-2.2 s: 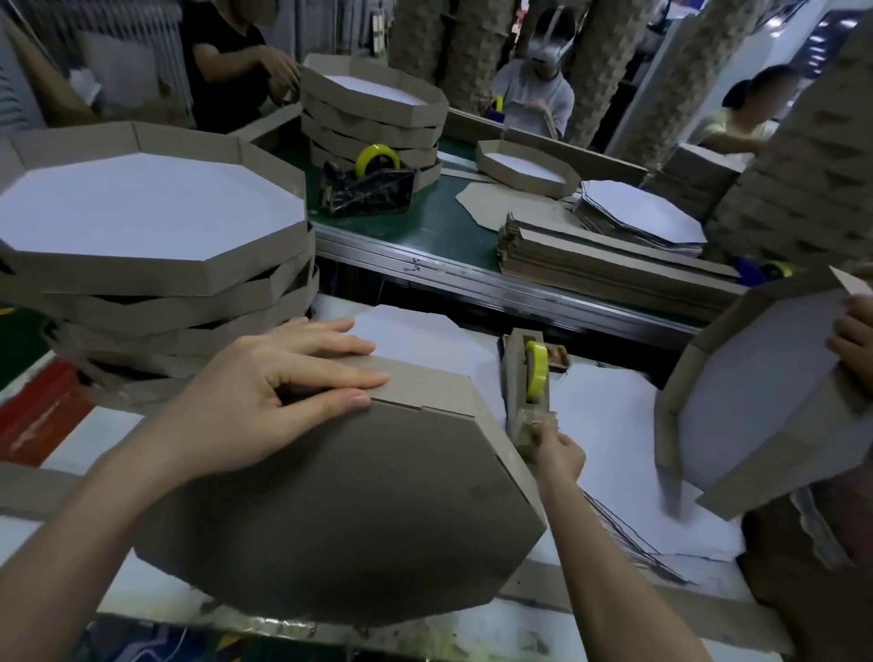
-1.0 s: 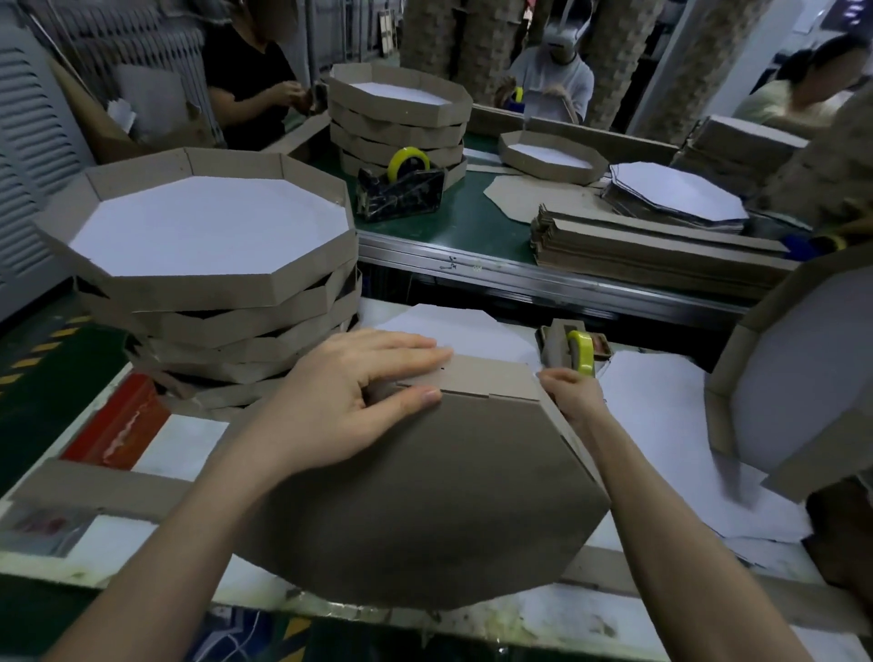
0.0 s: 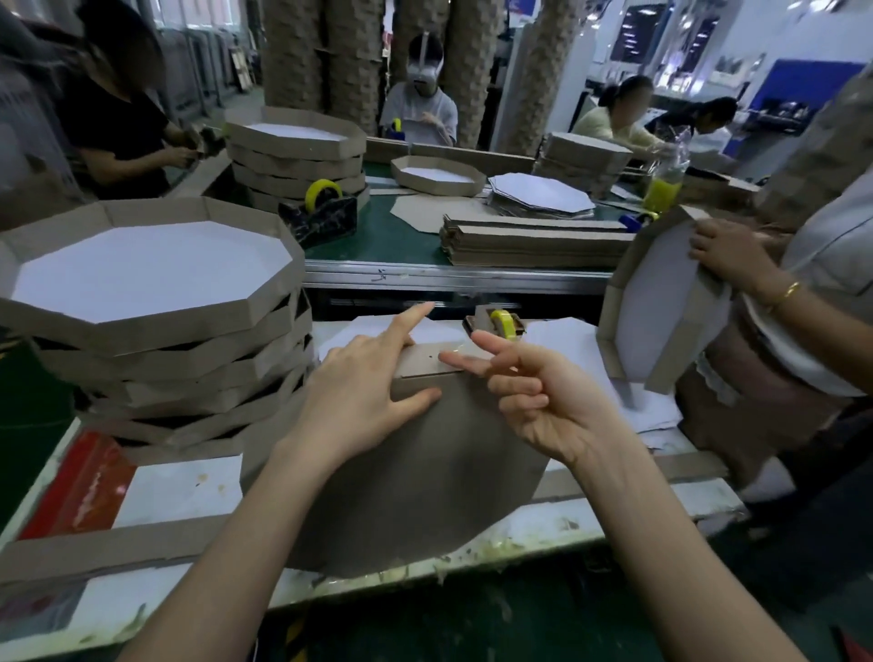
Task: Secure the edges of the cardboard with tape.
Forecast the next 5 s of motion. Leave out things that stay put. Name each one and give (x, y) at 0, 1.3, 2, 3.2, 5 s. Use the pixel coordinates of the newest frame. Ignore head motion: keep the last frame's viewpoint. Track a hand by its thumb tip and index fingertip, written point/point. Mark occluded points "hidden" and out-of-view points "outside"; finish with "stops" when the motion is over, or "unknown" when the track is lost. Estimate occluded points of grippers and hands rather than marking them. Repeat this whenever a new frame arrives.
octagonal cardboard box: (402, 464) (407, 483) (395, 478) (407, 467) (443, 407)
piece of clear tape: (457, 352) (465, 387) (458, 382) (457, 389) hidden
left hand: (440, 388)/(426, 298) (444, 392)/(461, 356) (432, 385)/(450, 347) (448, 359)/(460, 358) (478, 349)/(453, 314)
right hand: (484, 363)/(464, 338) (508, 418)/(517, 405) (492, 407)/(497, 405) (475, 394)/(462, 366) (515, 357)/(514, 359)

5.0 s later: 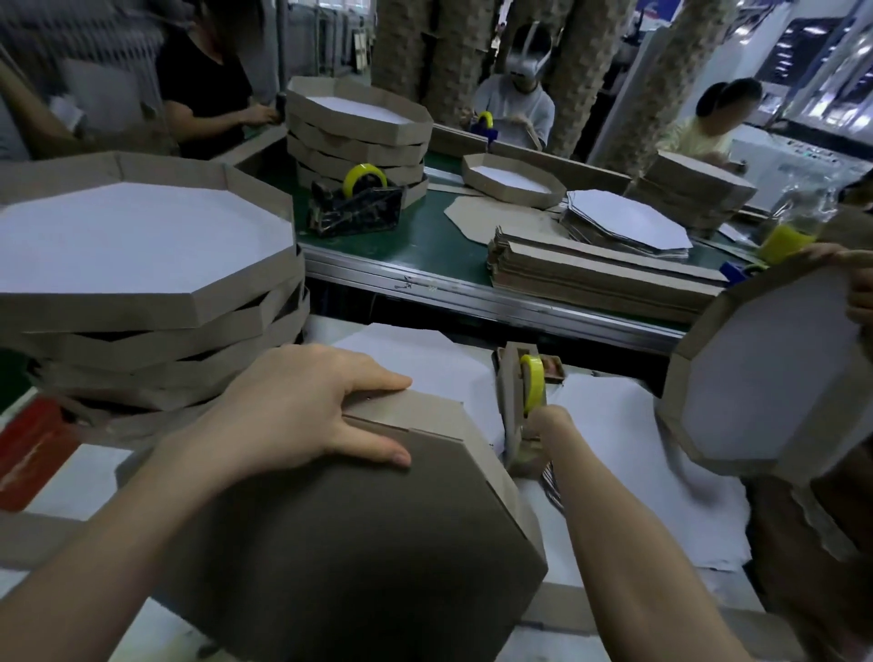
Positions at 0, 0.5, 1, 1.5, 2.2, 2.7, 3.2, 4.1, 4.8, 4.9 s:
octagonal cardboard box: (348, 532) (336, 531) (346, 524) (313, 567) (267, 647) (271, 634) (283, 619) (295, 599) (349, 553) (352, 540)
piece of clear tape: hidden (540, 436) (542, 459) (476, 341) (447, 436) (427, 471) (434, 477) (420, 455) hidden hidden
left hand: (417, 459)/(424, 376) (414, 454)/(425, 374) (421, 457)/(426, 378) (408, 502)/(409, 399) (387, 578)/(430, 424) (379, 569)/(422, 449) (376, 576)/(424, 440) (384, 562)/(436, 426) (428, 479)/(456, 401) (441, 477)/(449, 404)
right hand: (533, 421)/(532, 422) (538, 443)/(529, 456) (536, 475)/(531, 482) (466, 368)/(476, 303) (455, 465)/(424, 413) (425, 473)/(450, 493) (434, 481)/(456, 521) (418, 396)/(425, 460) (529, 432)/(544, 438) (527, 430)/(541, 437)

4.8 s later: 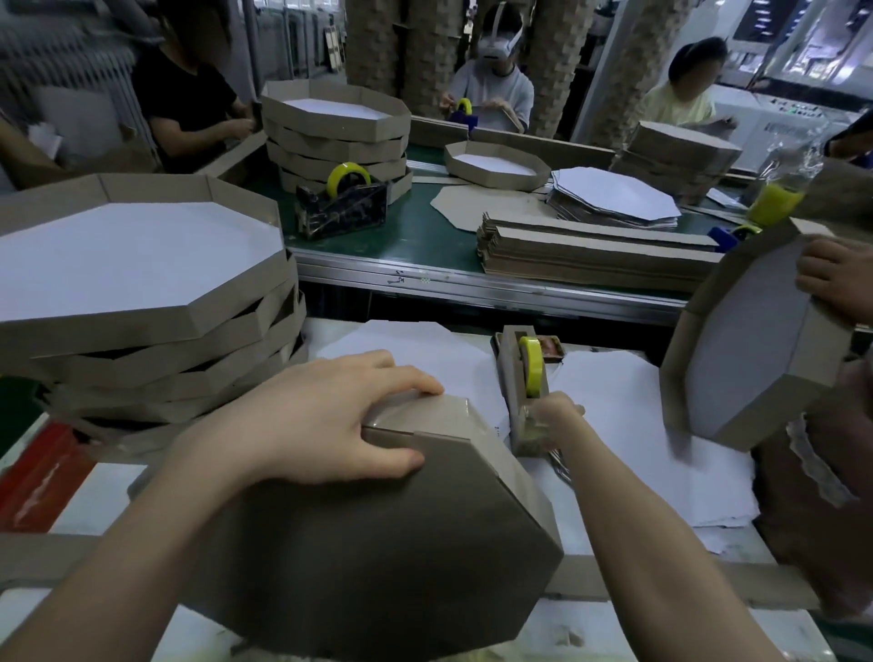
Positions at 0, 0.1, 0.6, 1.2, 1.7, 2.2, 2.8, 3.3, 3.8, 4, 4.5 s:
octagonal cardboard box: (362, 532) (363, 520) (348, 512) (352, 510) (331, 536) (313, 571) (298, 590) (319, 597) (289, 606) stops
piece of clear tape: hidden hidden (539, 398) (550, 437) (517, 413) (427, 387) (402, 411) (444, 416) (419, 465) (407, 469) (420, 475)
left hand: (430, 457)/(452, 382) (442, 453)/(446, 385) (446, 454)/(419, 396) (450, 451)/(430, 392) (453, 466)/(412, 396) (394, 367)/(424, 387) (389, 405)/(373, 417) (419, 412)/(403, 400) (421, 532)/(409, 423) (414, 529)/(388, 441) (417, 526)/(398, 490)
right hand: (532, 411)/(547, 415) (530, 409)/(545, 414) (540, 399)/(538, 419) (555, 448)/(552, 458) (515, 407)/(512, 411) (451, 384)/(436, 392) (423, 412)/(406, 411) (457, 407)/(466, 422) (427, 466)/(448, 474) (430, 455)/(455, 485) (417, 466)/(465, 487)

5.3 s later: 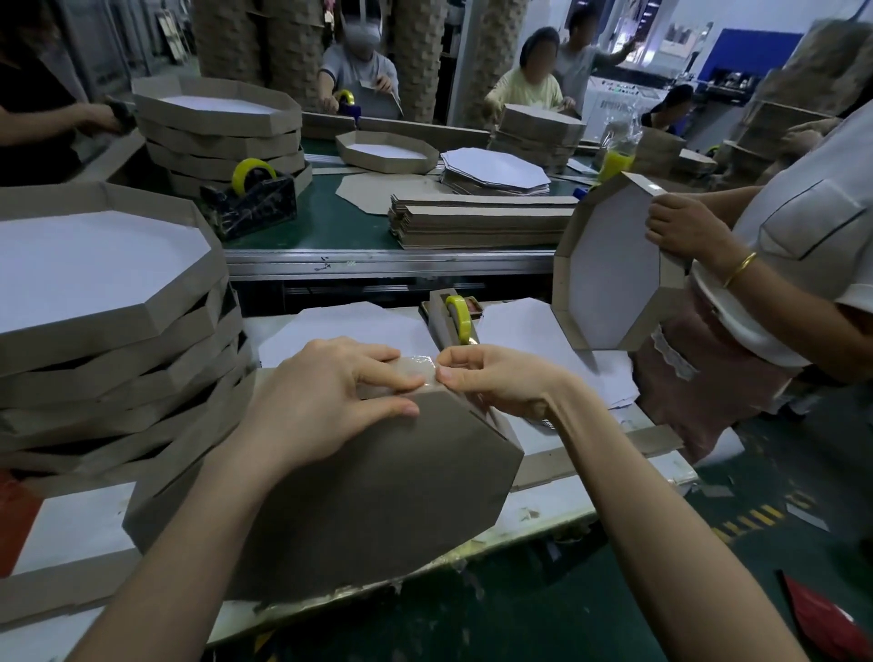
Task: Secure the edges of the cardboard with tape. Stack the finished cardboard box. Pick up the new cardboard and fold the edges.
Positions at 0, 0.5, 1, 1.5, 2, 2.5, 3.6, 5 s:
octagonal cardboard box: (341, 485) (333, 483) (324, 436) outside outside (6, 213) (11, 232) (11, 232)
flat octagonal cardboard sheet: (355, 330) (355, 330) (355, 330) (355, 330) (355, 330) (355, 330) (340, 351) (158, 617)
left hand: (424, 408)/(433, 373) (416, 415)/(379, 379) (379, 392)/(355, 248) outside outside outside (106, 254)/(124, 246) (91, 533)/(116, 497)
right hand: (430, 376)/(429, 383) (402, 365)/(419, 387) (382, 389)/(379, 307) (142, 182)/(91, 135) (139, 140)/(163, 135) (189, 219)/(201, 190) (311, 435)/(329, 393) (137, 502)/(178, 501)

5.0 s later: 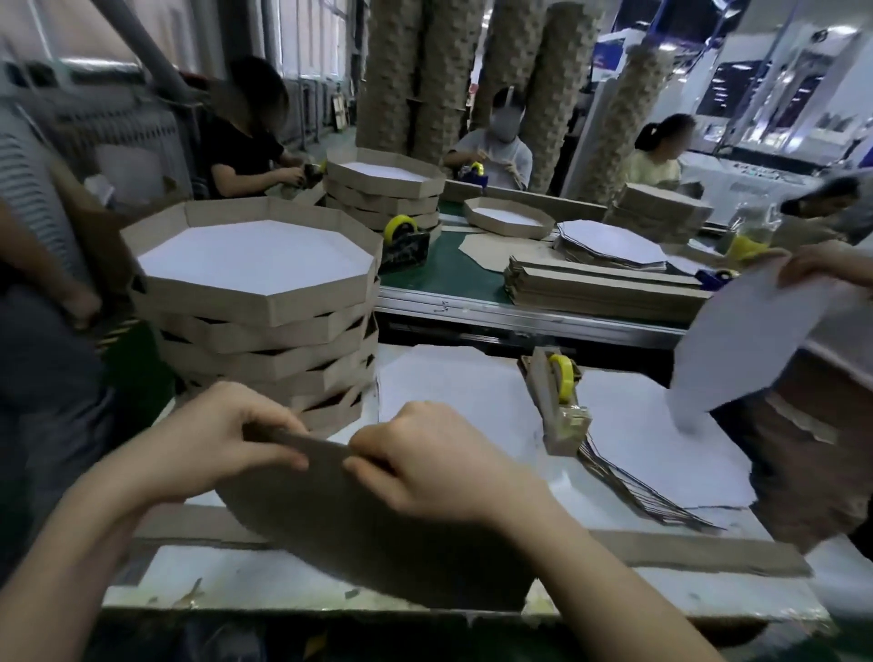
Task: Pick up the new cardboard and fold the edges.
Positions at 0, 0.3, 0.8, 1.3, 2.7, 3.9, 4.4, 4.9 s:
flat octagonal cardboard sheet: (375, 525) (366, 524) (409, 507) (403, 490) (413, 459) (453, 473) (433, 474) (439, 482)
long creased cardboard strip: (607, 547) (607, 547) (420, 531) (408, 526) (506, 357) (528, 384) (557, 402) (542, 431)
left hand: (314, 467)/(334, 446) (266, 487)/(290, 479) (310, 482)/(329, 471) (306, 483)/(324, 470) (427, 398)/(394, 287) (491, 406)/(496, 319) (416, 430)/(392, 330) (421, 453)/(379, 340)
right hand: (349, 452)/(364, 461) (335, 406)/(342, 440) (394, 521)/(401, 497) (403, 524)/(401, 507) (540, 341)/(555, 377) (473, 291)/(461, 313) (461, 347)/(464, 364) (442, 388)/(448, 399)

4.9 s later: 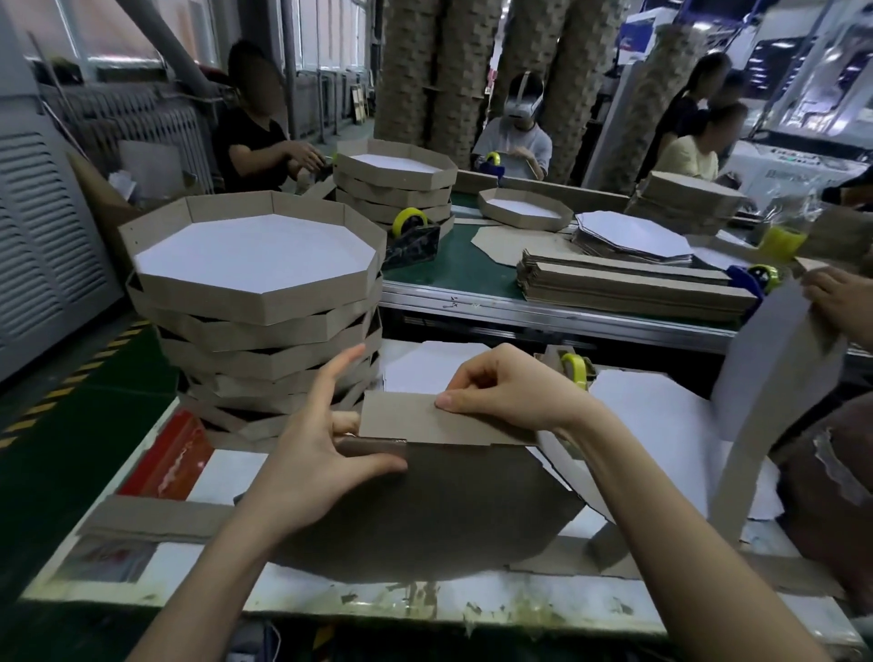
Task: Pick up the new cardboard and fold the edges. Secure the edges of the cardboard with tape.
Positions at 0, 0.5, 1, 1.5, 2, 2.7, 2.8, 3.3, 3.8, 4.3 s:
flat octagonal cardboard sheet: (416, 508) (414, 512) (420, 512) (422, 505) (418, 507) (475, 460) (483, 457) (486, 447) (476, 449) (478, 448)
long creased cardboard strip: (546, 444) (545, 456) (547, 460) (571, 479) (580, 484) (576, 418) (576, 409) (576, 401) (575, 404) (582, 407)
left hand: (409, 468)/(367, 344) (401, 478)/(350, 345) (430, 463)/(397, 360) (432, 438)/(438, 402) (450, 438)/(463, 412) (491, 398)/(498, 379) (500, 393)/(508, 375) (506, 389)/(511, 373) (503, 387)/(509, 372) (512, 386)/(517, 376)
right hand: (436, 396)/(443, 407) (419, 401)/(427, 410) (423, 401)/(432, 412) (453, 452)/(442, 389) (459, 426)/(452, 379) (582, 414)/(582, 419) (578, 411)/(578, 413) (582, 394)/(583, 395) (582, 400)/(590, 409) (588, 432)/(595, 445)

